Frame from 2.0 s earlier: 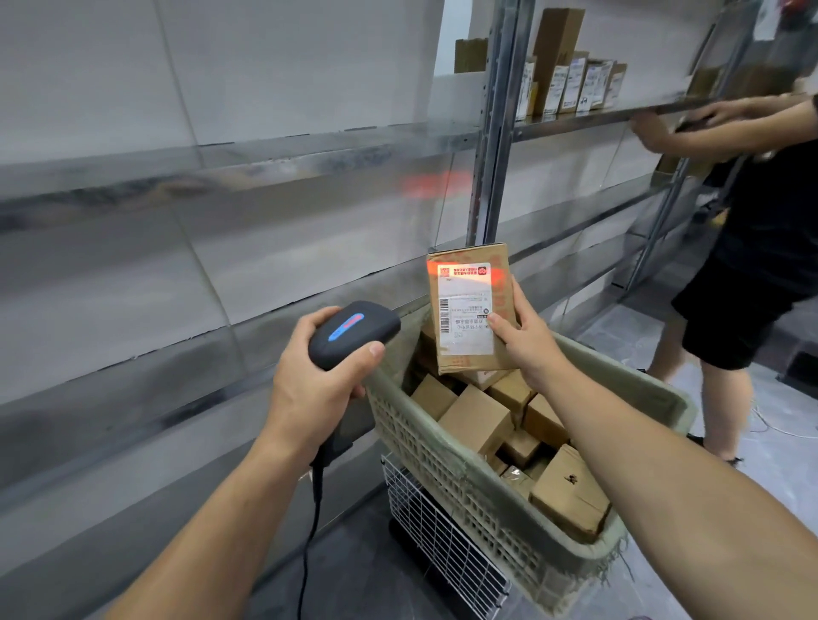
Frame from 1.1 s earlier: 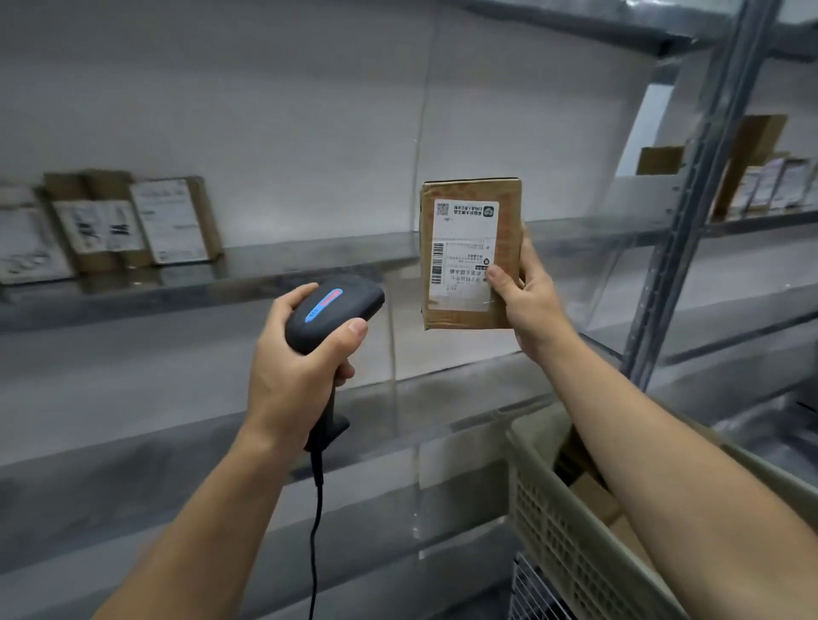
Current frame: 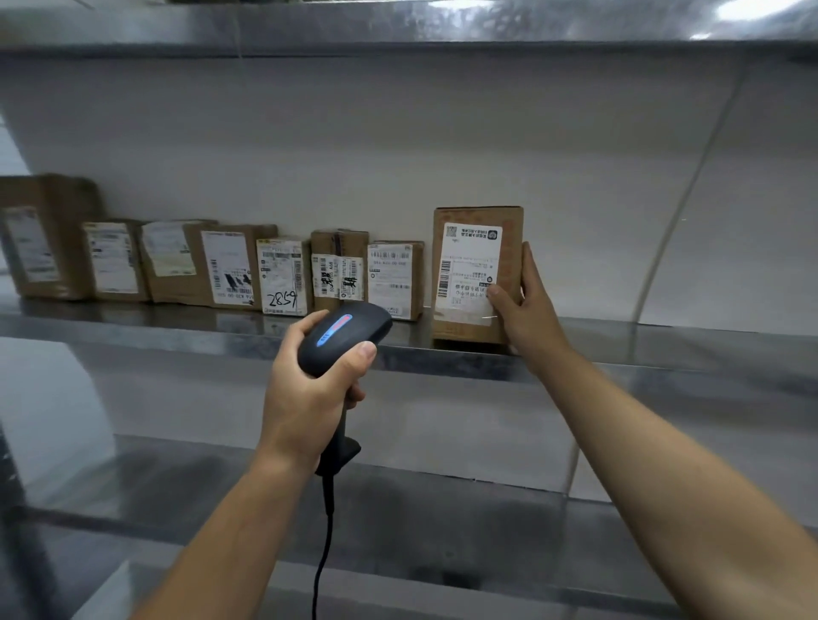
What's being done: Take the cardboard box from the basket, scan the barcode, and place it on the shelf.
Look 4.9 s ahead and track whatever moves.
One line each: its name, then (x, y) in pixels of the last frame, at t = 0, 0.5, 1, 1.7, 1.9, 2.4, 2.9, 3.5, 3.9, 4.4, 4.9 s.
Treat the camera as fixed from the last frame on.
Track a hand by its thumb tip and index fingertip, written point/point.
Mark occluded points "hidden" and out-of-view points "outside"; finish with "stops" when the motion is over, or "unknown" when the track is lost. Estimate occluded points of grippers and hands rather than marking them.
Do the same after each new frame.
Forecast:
black handheld barcode scanner: (343, 337) (357, 323) (349, 315) (377, 337) (425, 364) (673, 486) outside outside outside outside outside
flat reddish-brown cardboard box with white label: (477, 275) (455, 273) (454, 273) (463, 283) (463, 283) (463, 283) hidden hidden hidden hidden hidden
left hand: (370, 348)/(341, 315) (382, 326)/(352, 303) (371, 322)/(347, 298) (397, 348)/(381, 320) (440, 378)/(430, 343) (708, 528)/(673, 457) outside outside outside outside outside
right hand: (489, 288)/(521, 244) (458, 285)/(496, 232) (453, 286)/(495, 236) (483, 301)/(515, 262) (532, 339)/(555, 307) (802, 528)/outside outside outside outside outside outside

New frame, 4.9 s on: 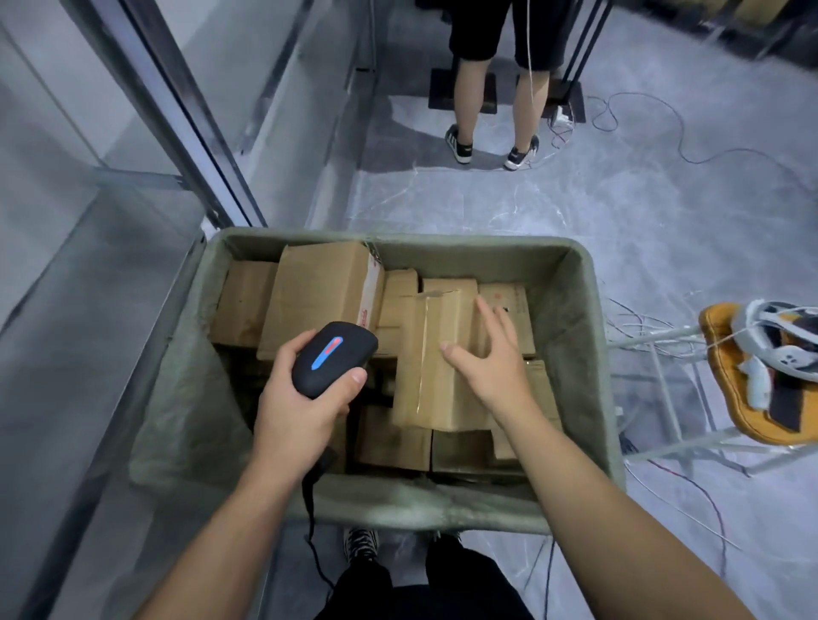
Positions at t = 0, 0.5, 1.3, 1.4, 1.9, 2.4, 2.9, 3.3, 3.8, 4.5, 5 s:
black handheld barcode scanner: (332, 358) (336, 327) (349, 331) (355, 330) (390, 331) (396, 349) (364, 483) outside outside hidden hidden
cardboard box with handwritten 7786 label: (442, 360) (452, 317) (484, 324) (490, 319) (508, 322) (513, 322) (486, 331) (484, 404) (439, 425) outside hidden
left hand: (361, 376)/(326, 334) (368, 335)/(319, 305) (378, 341)/(335, 307) (384, 340)/(342, 307) (426, 341)/(377, 307) (430, 361)/(385, 324) (415, 519)/(355, 437) outside/(315, 607) outside unknown
right hand: (441, 343)/(477, 295) (471, 290)/(479, 262) (473, 324)/(512, 279) (489, 317)/(523, 276) (508, 321)/(549, 281) (524, 328)/(556, 284) (487, 357)/(549, 270) (479, 436)/(564, 327) (443, 449)/(505, 324) outside/(62, 526) unknown

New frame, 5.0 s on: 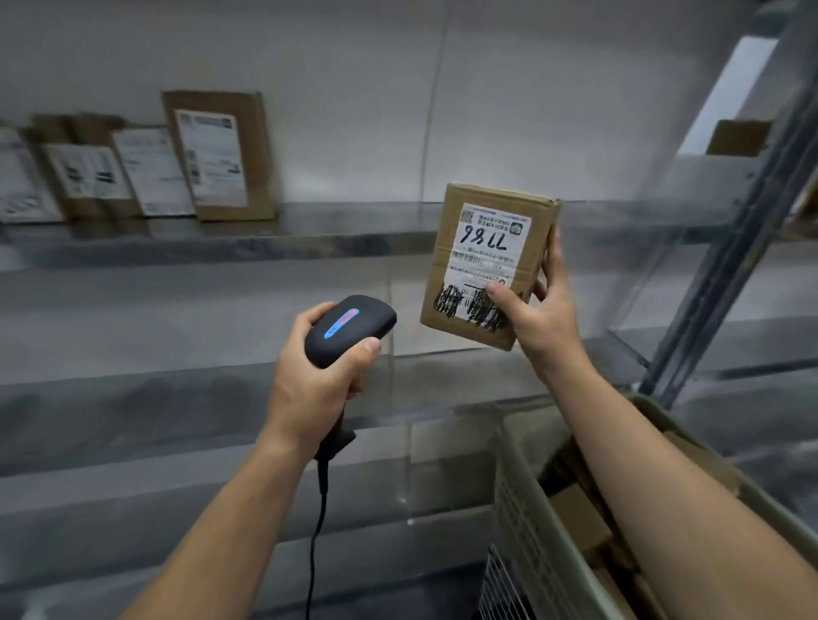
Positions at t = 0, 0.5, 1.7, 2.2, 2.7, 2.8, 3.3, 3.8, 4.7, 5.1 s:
black handheld barcode scanner: (349, 330) (207, 211) (175, 193) (209, 193) (340, 251) (370, 267) (524, 348) (626, 417) (643, 441) (601, 400)
cardboard box with handwritten 7786 label: (489, 266) (375, 149) (316, 166) stops
left hand: (374, 344)/(347, 309) (229, 218)/(209, 195) (200, 197)/(166, 174) (228, 203)/(208, 173) (352, 263)/(346, 236) (384, 282)/(376, 254) (538, 364)/(528, 335) (645, 441)/(631, 406) (656, 459)/(647, 432) (613, 410)/(602, 394)
right hand: (487, 288)/(546, 225) (363, 170)/(418, 104) (312, 176)/(330, 121) (329, 162)/(355, 123) (431, 252)/(444, 232) (454, 276)/(468, 257) (586, 395)/(601, 379) (687, 506)/(707, 492) (707, 525)/(737, 530) (651, 448)/(700, 450)

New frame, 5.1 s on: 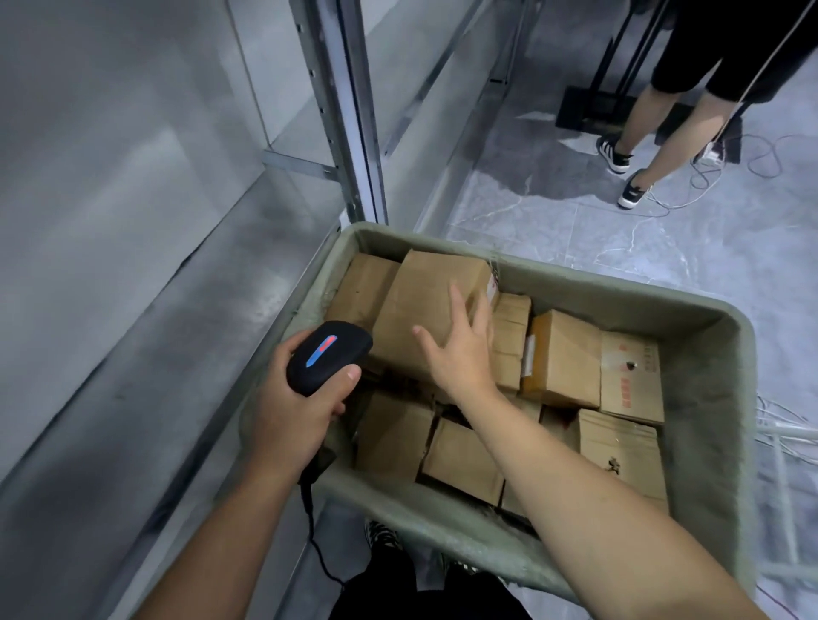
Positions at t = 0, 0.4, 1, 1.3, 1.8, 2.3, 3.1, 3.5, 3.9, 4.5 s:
black handheld barcode scanner: (327, 357) (271, 339) (312, 303) (355, 305) (372, 311) (385, 310) (301, 438) outside hidden hidden
large cardboard box with red-lettered white tape: (432, 311) (430, 310) (465, 319) (502, 327) (549, 342) (540, 336) (464, 323) (384, 356) (291, 523) outside
left hand: (353, 370)/(321, 333) (297, 352)/(270, 318) (329, 319)/(319, 282) (371, 322)/(361, 284) (394, 328)/(374, 288) (408, 330)/(388, 287) (352, 438)/(294, 398) outside/(130, 584) unknown
right hand: (417, 324)/(455, 278) (365, 322)/(403, 276) (433, 313)/(483, 265) (517, 346)/(530, 299) (512, 333)/(595, 321) (537, 348)/(592, 299) (486, 377)/(534, 244) (416, 413)/(453, 259) (344, 584)/(384, 360) outside

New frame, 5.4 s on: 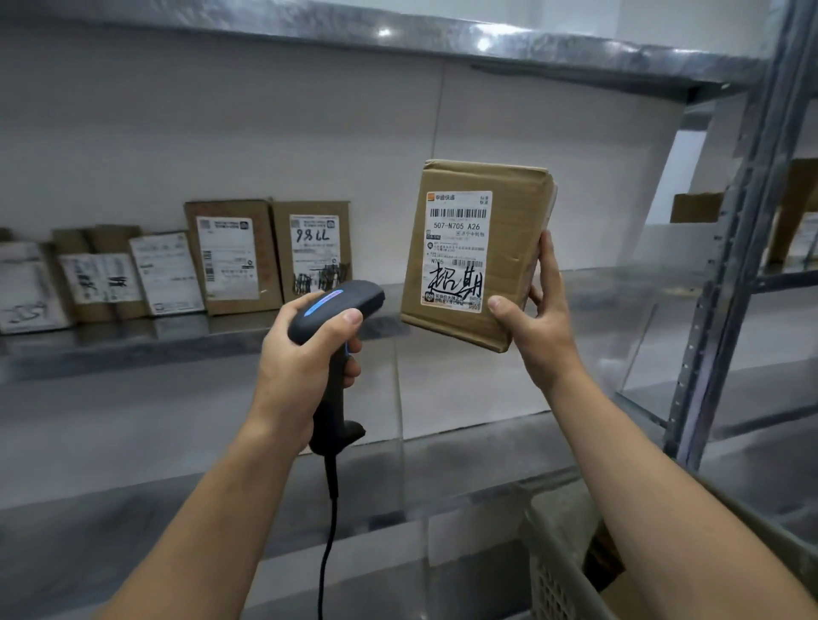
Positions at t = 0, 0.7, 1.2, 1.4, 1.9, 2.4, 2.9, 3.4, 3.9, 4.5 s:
black handheld barcode scanner: (334, 313) (333, 291) (330, 286) (326, 286) (327, 293) (345, 299) (418, 347) (502, 424) (631, 470) (670, 493)
large cardboard box with red-lettered white tape: (477, 254) (413, 243) (389, 247) (386, 246) (387, 244) (388, 249) (388, 249) (388, 249) hidden hidden
left hand: (356, 314)/(339, 294) (350, 286)/(331, 278) (344, 282)/(327, 274) (341, 281)/(325, 273) (345, 290)/(325, 282) (363, 303)/(338, 286) (437, 357)/(414, 331) (523, 442)/(501, 405) (657, 489)/(626, 454) (695, 510)/(664, 479)
right hand: (490, 300)/(540, 229) (428, 265)/(453, 214) (400, 262)/(430, 206) (395, 262)/(427, 206) (394, 265)/(423, 210) (425, 261)/(441, 231) (498, 342)/(508, 323) (591, 461)/(609, 435) (727, 554)/(756, 539) (749, 599)/(798, 608)

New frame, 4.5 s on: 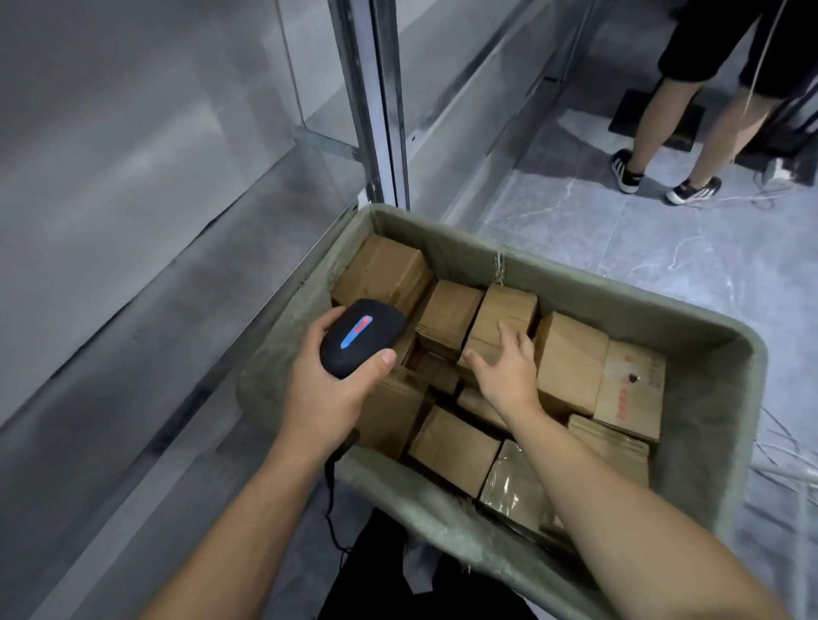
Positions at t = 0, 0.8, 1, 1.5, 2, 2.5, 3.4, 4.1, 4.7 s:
black handheld barcode scanner: (360, 337) (372, 298) (370, 297) (404, 303) (425, 316) (427, 322) (433, 316) (415, 314) (423, 313)
small narrow creased cardboard box: (500, 330) (503, 332) (498, 337) (588, 341) (585, 362) (558, 350) (561, 350) (573, 344) (571, 357)
left hand: (390, 355)/(352, 311) (388, 313)/(373, 277) (392, 312)/(373, 276) (422, 321)/(404, 282) (446, 334)/(426, 292) (453, 343)/(426, 300) (459, 336)/(432, 292) (437, 331)/(418, 289) (450, 333)/(424, 288)
right hand: (466, 348)/(500, 320) (480, 352)/(521, 324) (486, 360)/(523, 328) (549, 369)/(599, 329) (575, 372)/(639, 360) (560, 373)/(590, 354) (567, 369)/(594, 358) (536, 370)/(581, 329) (560, 367)/(617, 352)

